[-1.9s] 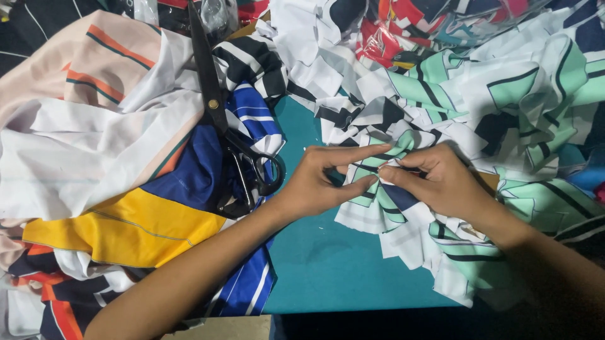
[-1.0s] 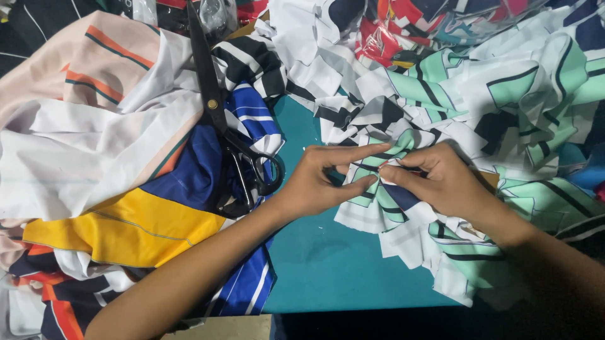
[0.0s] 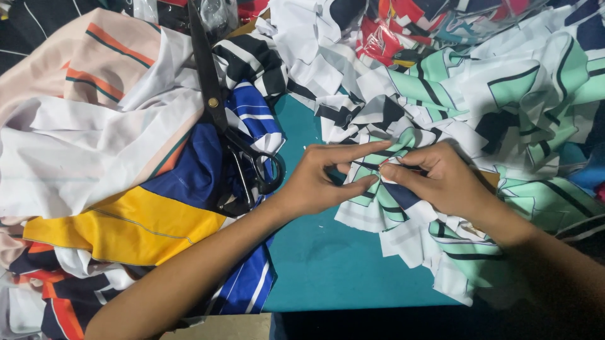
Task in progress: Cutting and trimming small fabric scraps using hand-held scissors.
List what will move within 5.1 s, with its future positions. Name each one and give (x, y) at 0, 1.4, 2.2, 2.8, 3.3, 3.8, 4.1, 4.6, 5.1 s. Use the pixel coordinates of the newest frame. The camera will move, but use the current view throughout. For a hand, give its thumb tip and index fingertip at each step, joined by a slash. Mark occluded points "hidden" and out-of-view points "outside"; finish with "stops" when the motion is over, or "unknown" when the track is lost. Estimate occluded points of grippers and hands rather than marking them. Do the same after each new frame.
orange-handled thread snips: hidden (400, 125) hidden hidden (375, 117) (394, 106) (394, 113) (421, 103) (399, 115)
mint and white fabric strip with black stripes: (377, 193) (369, 162) (427, 110) (430, 88) (356, 163) (354, 150) (355, 152) (349, 145) (346, 153)
navy, orange and white fabric scrap: (402, 195) (414, 146) hidden hidden (394, 149) (392, 146) (382, 145) (392, 137) (381, 147)
left hand: (376, 178)/(391, 138) (362, 176)/(366, 173) (475, 206)/(490, 197) (443, 202)/(453, 208) (367, 110)/(375, 110) (339, 106)/(364, 118) (360, 117)/(359, 102) (318, 97)/(337, 83) (339, 112)/(330, 83)
right hand: (386, 168)/(406, 195) (395, 174)/(403, 103) (441, 100)/(435, 74) (447, 80)/(443, 40) (365, 147)/(379, 108) (387, 113)/(380, 100) (375, 131)/(384, 116) (401, 107)/(403, 107) (379, 124)/(382, 121)

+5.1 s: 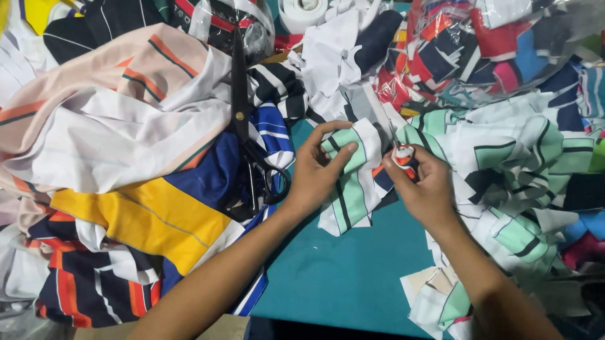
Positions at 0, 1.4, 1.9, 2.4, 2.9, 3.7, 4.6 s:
orange-handled thread snips: (402, 155) (411, 163) (416, 157) (438, 144) (390, 173) (428, 151) (433, 156)
mint and white fabric strip with black stripes: (352, 179) (334, 166) (358, 178) (358, 175) (333, 150) (350, 147) (355, 138)
navy, orange and white fabric scrap: (382, 179) (385, 183) (392, 185) (403, 168) (381, 191) (403, 179) (405, 187)
left hand: (352, 144)/(347, 118) (295, 118)/(310, 110) (360, 165)/(354, 124) (362, 170)/(371, 159) (272, 112)/(311, 94) (335, 142)/(339, 131) (343, 146)/(349, 135)
right hand: (384, 160)/(387, 158) (387, 166)/(381, 167) (391, 163)/(399, 167) (421, 147)/(405, 140) (362, 196)/(375, 184) (398, 158)/(411, 160) (399, 161)/(415, 168)

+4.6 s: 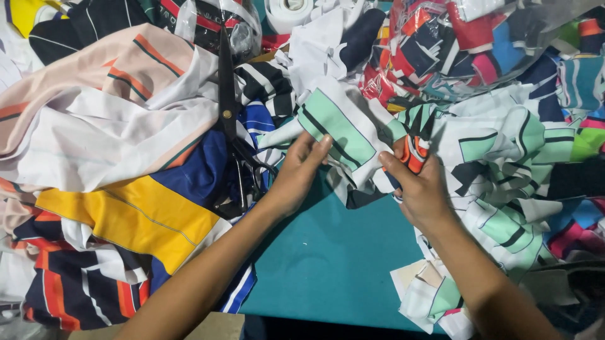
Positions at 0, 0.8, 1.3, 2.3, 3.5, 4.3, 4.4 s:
orange-handled thread snips: (415, 147) (413, 146) (380, 176) (397, 180) (393, 177) (363, 191) (365, 189)
mint and white fabric strip with black stripes: (338, 132) (333, 146) (312, 141) (327, 146) (319, 144) stops
navy, orange and white fabric scrap: (389, 179) (392, 182) (361, 180) (372, 212) (377, 209) (370, 216) (371, 215)
left hand: (326, 140)/(333, 129) (359, 166)/(359, 143) (317, 148)/(318, 123) (343, 174)/(325, 125) (342, 171)/(336, 141) (349, 171)/(341, 133) (348, 170)/(339, 131)
right hand: (383, 154)/(399, 160) (382, 155)/(397, 160) (362, 185)/(376, 175) (375, 180)/(367, 197) (378, 184)/(376, 194) (368, 186)/(348, 199) (370, 184)/(349, 196)

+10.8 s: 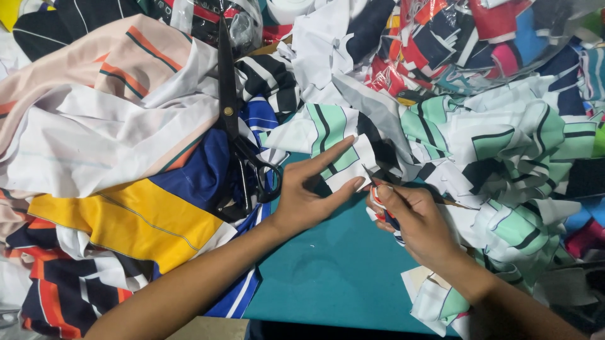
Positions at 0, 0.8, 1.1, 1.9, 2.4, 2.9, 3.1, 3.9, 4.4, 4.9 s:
orange-handled thread snips: (375, 192) (375, 191) (376, 189) (377, 191) (377, 191) (376, 192) (376, 193) (392, 175) (409, 172) (418, 181)
mint and white fabric strip with black stripes: (332, 145) (332, 146) (332, 145) (333, 146) (333, 146) (332, 146) (332, 146) (330, 142) (341, 152) (357, 179)
left hand: (363, 180)/(355, 134) (363, 183)/(355, 138) (355, 167)/(351, 131) (365, 179)/(355, 133) (363, 181)/(354, 138) (362, 182)/(353, 139) (363, 182)/(355, 140) (349, 164)/(355, 150) (367, 179)/(370, 161) (381, 183)/(388, 164)
right hand: (380, 189)/(371, 212) (380, 188)/(368, 210) (379, 186)/(366, 207) (380, 185)/(369, 207) (379, 184)/(370, 209) (378, 185)/(370, 210) (379, 189)/(371, 211) (392, 176)/(372, 182) (383, 177)/(393, 191) (401, 196)/(397, 193)

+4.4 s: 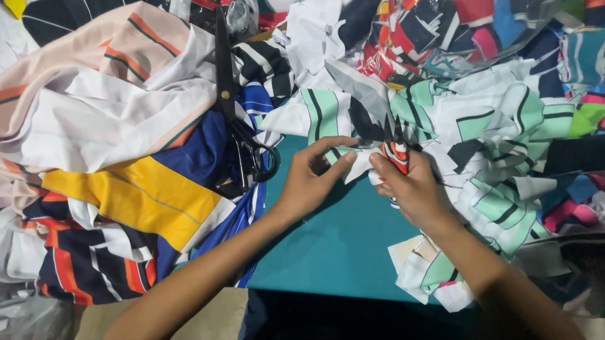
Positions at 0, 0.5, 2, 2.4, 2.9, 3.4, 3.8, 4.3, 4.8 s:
orange-handled thread snips: (395, 151) (403, 160) (393, 158) (405, 141) (395, 177) (392, 176) (391, 172) stops
mint and white fabric strip with black stripes: (331, 132) (345, 157) (323, 179) (319, 181) (311, 180) (313, 181) (312, 182) (310, 176) (310, 170)
left hand: (355, 156)/(357, 140) (364, 157)/(371, 140) (360, 175)/(358, 143) (351, 173)/(369, 161) (346, 176)/(361, 164) (347, 179)/(368, 159) (347, 180)/(367, 158) (350, 156)/(362, 147) (348, 154)/(354, 147)
right hand: (371, 156)/(380, 170) (388, 174)/(385, 171) (366, 168)/(374, 168) (381, 148)/(382, 147) (400, 183)/(401, 199) (398, 185)/(387, 178) (397, 183)/(390, 167) (390, 179)/(387, 169) (389, 179)/(387, 169)

